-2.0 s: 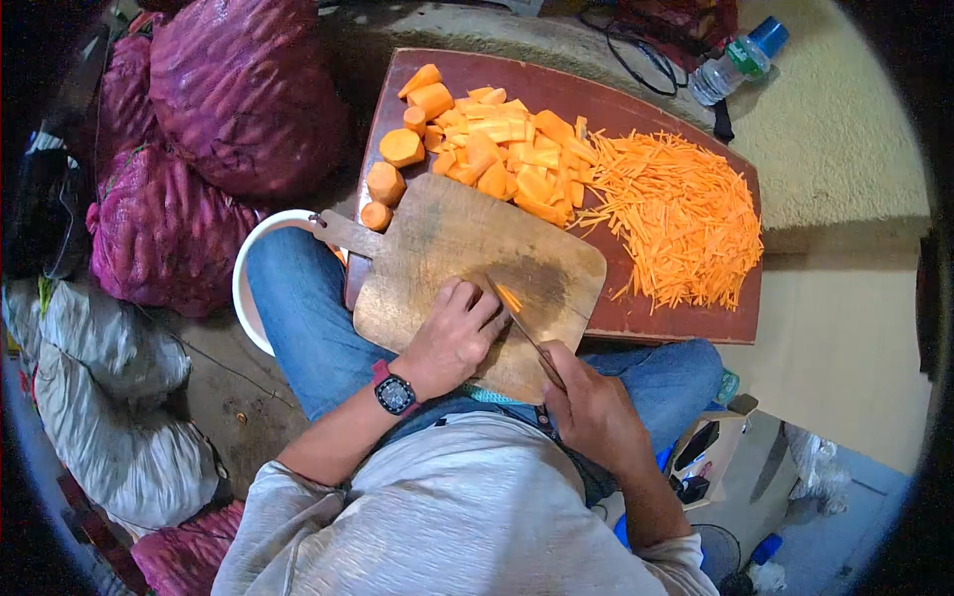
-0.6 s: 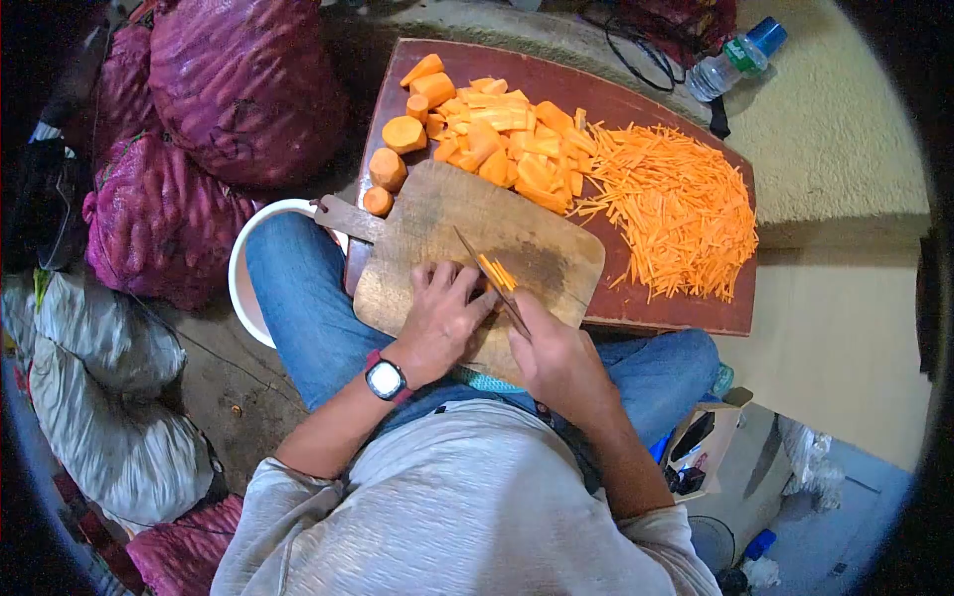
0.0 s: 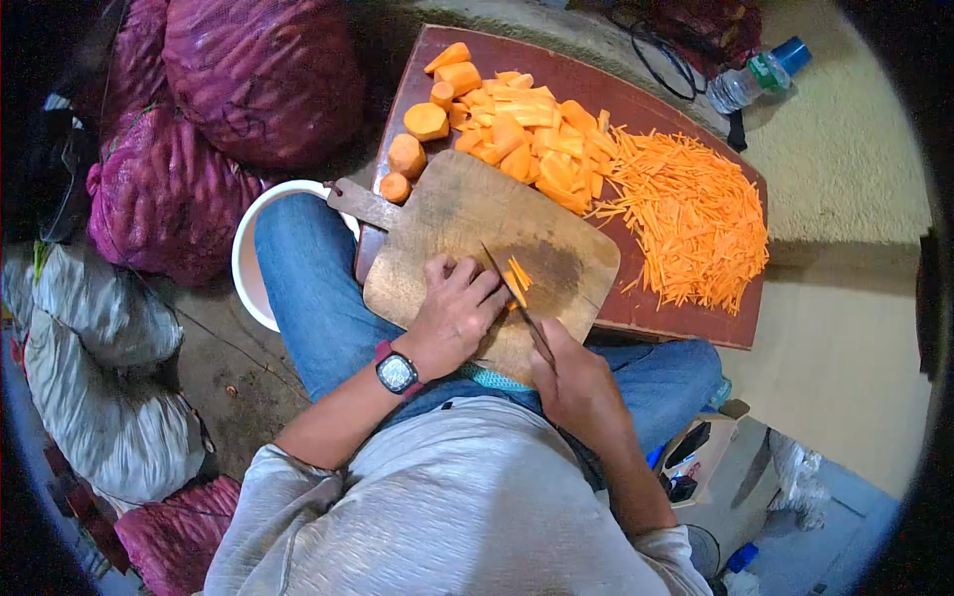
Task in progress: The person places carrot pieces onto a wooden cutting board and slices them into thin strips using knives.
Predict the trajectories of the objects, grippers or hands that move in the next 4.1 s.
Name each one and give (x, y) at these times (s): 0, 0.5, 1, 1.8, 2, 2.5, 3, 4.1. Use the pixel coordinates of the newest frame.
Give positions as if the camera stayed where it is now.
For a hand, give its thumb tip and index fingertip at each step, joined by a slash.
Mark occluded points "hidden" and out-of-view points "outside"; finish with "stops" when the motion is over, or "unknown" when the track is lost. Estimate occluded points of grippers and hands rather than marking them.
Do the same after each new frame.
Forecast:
kitchen knife: (526, 314) (516, 299) (523, 313) (524, 311) (518, 298) (519, 302) (515, 290) (517, 290)
right hand: (536, 356)/(536, 320) (529, 347)/(530, 310) (532, 359)/(535, 322) (529, 353)/(532, 317) (529, 344)/(533, 307) (526, 345)/(530, 308) (526, 332)/(528, 297) (527, 331)/(530, 298)

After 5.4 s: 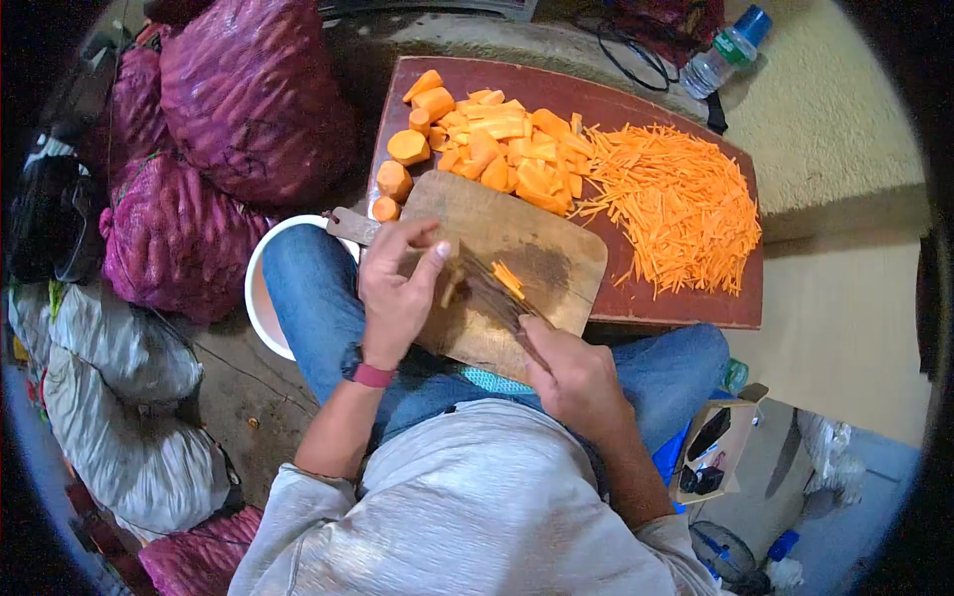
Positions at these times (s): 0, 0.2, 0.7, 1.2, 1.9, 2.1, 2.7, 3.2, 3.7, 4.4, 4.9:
kitchen knife: (505, 310) (513, 325) (479, 330) (673, 248) (628, 256) (672, 242) (660, 215) (651, 210) (634, 176) (668, 181) (663, 194)
pile of thin carrot strips: (675, 204) (675, 204) (675, 204) (679, 200) (693, 200) (695, 200) (695, 200) (691, 198) (692, 200) (677, 207) (677, 207)
left hand: (452, 257)/(442, 227) (498, 292)/(499, 236) (478, 236)/(467, 211) (472, 247)/(464, 230) (491, 268)/(489, 246) (493, 267)/(488, 245) (490, 267)/(487, 245) (491, 267)/(486, 247) (498, 264)/(493, 247) (595, 192)/(605, 163) (585, 218)/(605, 204)
right hand: (531, 358)/(531, 318) (518, 372)/(516, 331) (506, 379)/(506, 342) (672, 287)/(675, 269) (641, 278)/(631, 264) (678, 257)/(674, 244) (665, 229)/(665, 216) (658, 220)/(655, 215) (641, 196)/(637, 191) (670, 209)/(669, 196) (663, 217)/(662, 198)

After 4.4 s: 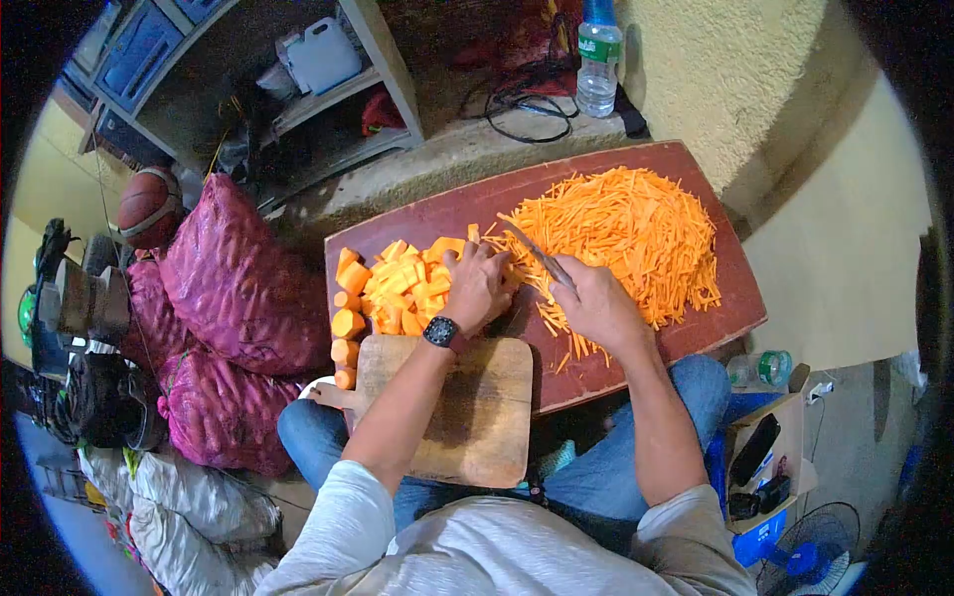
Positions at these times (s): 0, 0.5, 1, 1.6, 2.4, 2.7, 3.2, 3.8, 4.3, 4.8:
kitchen knife: (544, 259) (536, 280) (470, 393) (464, 420) (449, 417) (455, 425) (437, 410) (440, 409) (437, 413) (444, 419)
left hand: (510, 291)/(508, 259) (476, 338)/(486, 319) (446, 426)/(443, 412) (439, 432)/(444, 405) (441, 428)/(446, 408) (439, 429)/(443, 407) (437, 429)/(440, 405) (440, 430)/(439, 405) (437, 426)/(433, 405) (438, 432)/(433, 412)
right hand: (555, 287)/(556, 271) (541, 305)/(541, 282) (490, 436)/(488, 409) (483, 455)/(478, 425) (467, 453)/(467, 425) (471, 460)/(471, 432) (459, 445)/(451, 414) (457, 443)/(456, 418) (458, 446)/(456, 421) (462, 448)/(463, 428)

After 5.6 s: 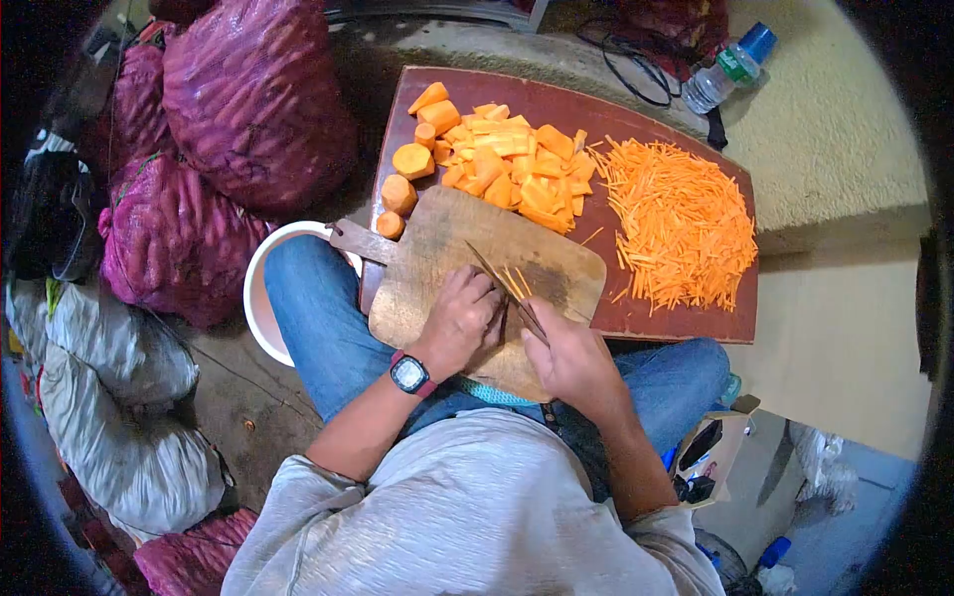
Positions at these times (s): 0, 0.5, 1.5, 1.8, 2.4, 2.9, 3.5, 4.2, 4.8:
kitchen knife: (513, 297) (526, 313) (577, 304) (666, 267) (671, 278) (652, 274) (648, 266) (632, 285) (547, 317)
pile of thin carrot strips: (677, 221) (677, 221) (677, 221) (686, 224) (697, 228) (677, 222) stops
left hand: (496, 312)/(501, 295) (493, 297)/(496, 283) (468, 272)/(465, 271) (520, 285)/(516, 277) (664, 212)/(673, 197) (553, 159)/(551, 129) (571, 155)/(552, 131) (510, 299)/(504, 260) (510, 322)/(509, 291)
right hand: (530, 338)/(530, 309) (532, 349)/(537, 319) (599, 340)/(596, 324) (664, 305)/(679, 277) (663, 315)/(675, 287) (653, 306)/(660, 280) (649, 298)/(654, 275) (639, 325)/(644, 298) (558, 362)/(558, 317)

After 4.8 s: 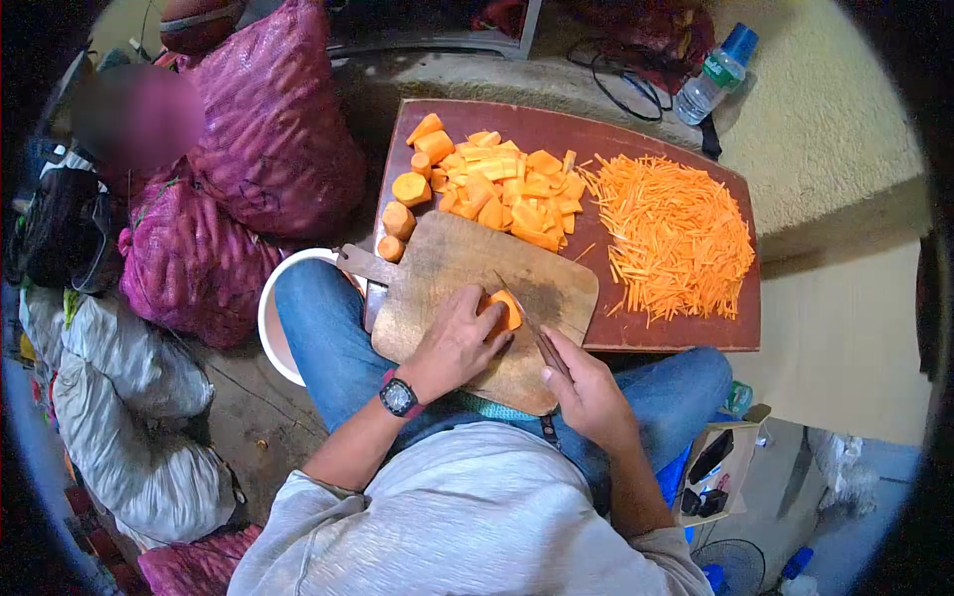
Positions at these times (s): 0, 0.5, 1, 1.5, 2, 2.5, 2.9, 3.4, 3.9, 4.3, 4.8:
kitchen knife: (537, 329) (529, 333) (519, 316) (523, 327) (517, 325) (502, 306) (502, 307) (499, 301) (505, 312) (503, 314) (505, 327)
left hand: (503, 336)/(501, 306) (495, 338)/(501, 314) (494, 341)/(504, 314) (495, 336)/(502, 310) (492, 341)/(500, 314) (492, 339)/(500, 314) (488, 338)/(497, 315) (486, 339)/(494, 318) stops
right hand: (548, 372)/(548, 329) (545, 390)/(547, 348) (531, 366)/(533, 328) (530, 372)/(533, 338) (528, 366)/(529, 334) (513, 347)/(514, 316) (513, 346)/(514, 317) (511, 343)/(510, 311) (517, 356)/(515, 324) (515, 359)/(512, 324) (515, 365)/(514, 337)

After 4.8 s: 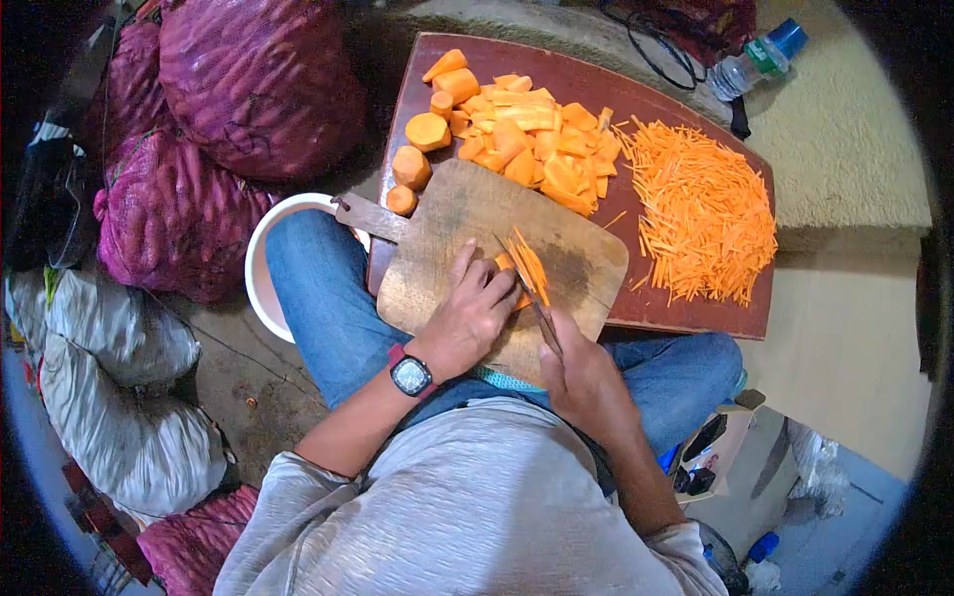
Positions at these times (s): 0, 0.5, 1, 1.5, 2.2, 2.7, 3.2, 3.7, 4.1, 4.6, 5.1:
kitchen knife: (534, 301) (523, 287) (513, 271) (527, 286) (529, 311) (519, 301) (517, 305) (522, 310) (550, 295) (606, 285) (647, 269)
left hand: (503, 315)/(516, 289) (499, 319)/(512, 291) (500, 321)/(510, 297) (496, 321)/(510, 293) (493, 323)/(507, 295) (492, 323)/(508, 291) (491, 322)/(506, 292) (491, 325)/(501, 293) (491, 307)/(492, 292) (482, 283)/(479, 283) (487, 284)/(485, 282)
right hand: (542, 344)/(542, 312) (534, 332)/(536, 297) (529, 323)/(531, 285) (541, 336)/(541, 297) (544, 357)/(544, 321) (531, 348)/(532, 314) (532, 351)/(534, 318) (531, 360)/(535, 323) (556, 355)/(562, 320) (618, 336)/(620, 306) (655, 302)/(651, 287)

